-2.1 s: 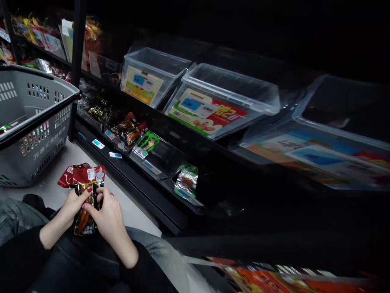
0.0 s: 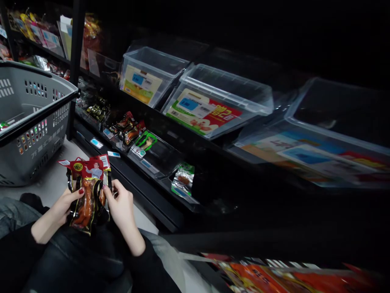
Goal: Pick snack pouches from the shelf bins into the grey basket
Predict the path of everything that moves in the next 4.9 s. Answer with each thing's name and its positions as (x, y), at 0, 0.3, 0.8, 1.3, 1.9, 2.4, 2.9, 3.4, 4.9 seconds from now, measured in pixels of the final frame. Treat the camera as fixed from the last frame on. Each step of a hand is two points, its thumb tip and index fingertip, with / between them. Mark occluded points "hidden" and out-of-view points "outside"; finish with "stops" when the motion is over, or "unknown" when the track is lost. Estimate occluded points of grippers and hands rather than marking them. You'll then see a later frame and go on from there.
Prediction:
bunch of red and black snack pouches: (85, 194) (89, 196) (87, 189) (84, 186) (90, 188) (89, 190) (92, 194) (93, 197) (90, 192)
red and black snack pouch: hidden (89, 202) (91, 200) (122, 187) (137, 182) (111, 184) hidden hidden hidden
left hand: (87, 189)/(86, 180) (90, 193)/(90, 187) (92, 189)/(92, 183) (85, 179)/(92, 176) (86, 181)/(94, 179) (84, 181)/(93, 179) (86, 183)/(98, 183) (86, 182)/(103, 189) (90, 194)/(91, 184)
right hand: (105, 185)/(108, 192) (105, 187)/(106, 191) (94, 193)/(97, 190) (124, 180)/(121, 180) (141, 175)/(140, 178) (112, 185)/(108, 186) (114, 186)/(109, 184) (98, 190)/(97, 189) (108, 186)/(107, 186)

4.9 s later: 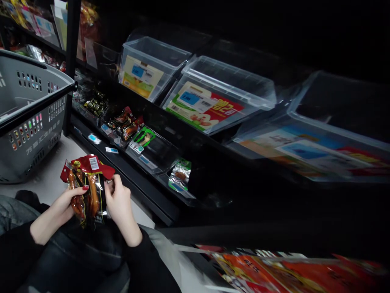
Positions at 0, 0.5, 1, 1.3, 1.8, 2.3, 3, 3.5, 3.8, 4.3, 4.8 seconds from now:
bunch of red and black snack pouches: (88, 189) (89, 198) (83, 193) (82, 192) (89, 191) (89, 192) (91, 190) (88, 194) (88, 195) (81, 190) (81, 190)
red and black snack pouch: hidden hidden hidden hidden hidden hidden hidden hidden (95, 196) (127, 180) (134, 184)
left hand: (88, 190)/(89, 181) (88, 198)/(92, 185) (90, 188)/(88, 183) (87, 185)/(86, 181) (91, 184)/(90, 176) (87, 182)/(88, 171) (85, 185)/(89, 180) (86, 183)/(90, 181) (89, 189)/(93, 184) (85, 185)/(86, 181) (84, 184)/(85, 180)
right hand: (106, 182)/(105, 182) (100, 187)/(101, 191) (98, 191)/(98, 191) (96, 185)/(108, 173) (99, 182)/(94, 183) (94, 185)/(93, 177) (92, 186)/(96, 179) (89, 188)/(96, 183) (103, 181)/(100, 178) (125, 174)/(122, 174) (138, 171)/(134, 177)

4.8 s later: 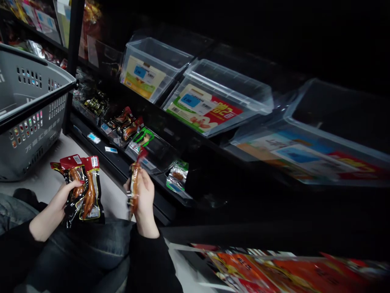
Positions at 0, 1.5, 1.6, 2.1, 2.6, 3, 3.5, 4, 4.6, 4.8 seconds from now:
bunch of red and black snack pouches: (81, 189) (85, 190) (86, 189) (85, 189) (85, 189) (88, 195) (88, 190) (91, 190) (94, 194) (93, 192)
red and black snack pouch: (135, 184) hidden (133, 183) (130, 184) (132, 185) (112, 188) hidden hidden hidden hidden
left hand: (84, 183)/(85, 179) (85, 186)/(88, 181) (85, 186)/(87, 180) (85, 186)/(87, 181) (84, 186)/(88, 180) (83, 194)/(89, 183) (88, 189)/(87, 183) (93, 184)/(93, 184) (95, 192)/(97, 185) (96, 192)/(96, 184)

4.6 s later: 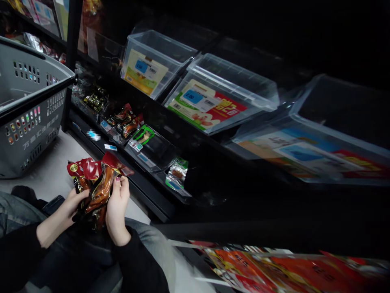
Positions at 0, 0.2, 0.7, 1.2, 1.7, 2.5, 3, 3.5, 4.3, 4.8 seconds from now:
bunch of red and black snack pouches: (93, 191) (92, 190) (89, 193) (86, 189) (85, 189) (86, 193) (85, 194) (83, 197) (90, 193) (82, 187)
red and black snack pouch: (105, 187) (104, 188) (94, 196) (151, 197) (130, 184) (128, 188) (120, 193) (109, 194) hidden hidden
left hand: (94, 190)/(96, 182) (95, 190)/(95, 181) (99, 195)/(98, 186) (90, 186)/(89, 182) (89, 186)/(89, 182) (87, 190)/(89, 179) (87, 196)/(86, 185) (86, 198)/(84, 193) (93, 190)/(93, 182) (89, 181)/(93, 179)
right hand: (116, 178)/(113, 180) (116, 178)/(114, 182) (106, 182)/(103, 183) (147, 174)/(138, 179) (130, 170)/(132, 170) (133, 174)/(132, 162) (123, 172)/(125, 169) (113, 175)/(115, 168) (109, 181)/(108, 179) (110, 181)/(107, 180)

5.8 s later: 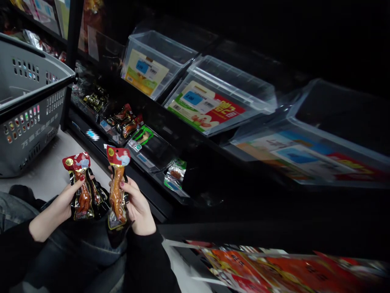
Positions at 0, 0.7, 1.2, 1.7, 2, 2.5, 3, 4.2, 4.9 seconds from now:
bunch of red and black snack pouches: (84, 189) (86, 189) (86, 189) (84, 190) (88, 191) (91, 193) (88, 187) (99, 183) (102, 188)
red and black snack pouch: (118, 187) (129, 180) (129, 183) (108, 184) (103, 187) hidden hidden hidden hidden
left hand: (87, 178)/(93, 175) (88, 179)/(93, 175) (88, 180)/(94, 176) (88, 186)/(95, 178) (89, 191)/(97, 181) (93, 185)/(95, 178) (82, 175)/(93, 177) (92, 185)/(99, 175) (98, 195)/(103, 191)
right hand: (117, 183)/(114, 173) (130, 171)/(128, 170) (132, 170)/(130, 169) (109, 177)/(111, 180) (104, 178)/(103, 179) (108, 178)/(108, 174) (95, 185)/(98, 195) (126, 175)/(123, 181) (105, 184)/(106, 172)

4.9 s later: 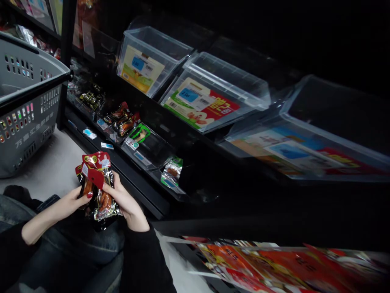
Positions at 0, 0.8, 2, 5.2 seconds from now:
bunch of red and black snack pouches: (99, 187) (94, 178) (93, 173) hidden
right hand: (101, 183)/(103, 171) (97, 179)/(97, 174) (92, 171)/(88, 166) (117, 131)/(117, 126)

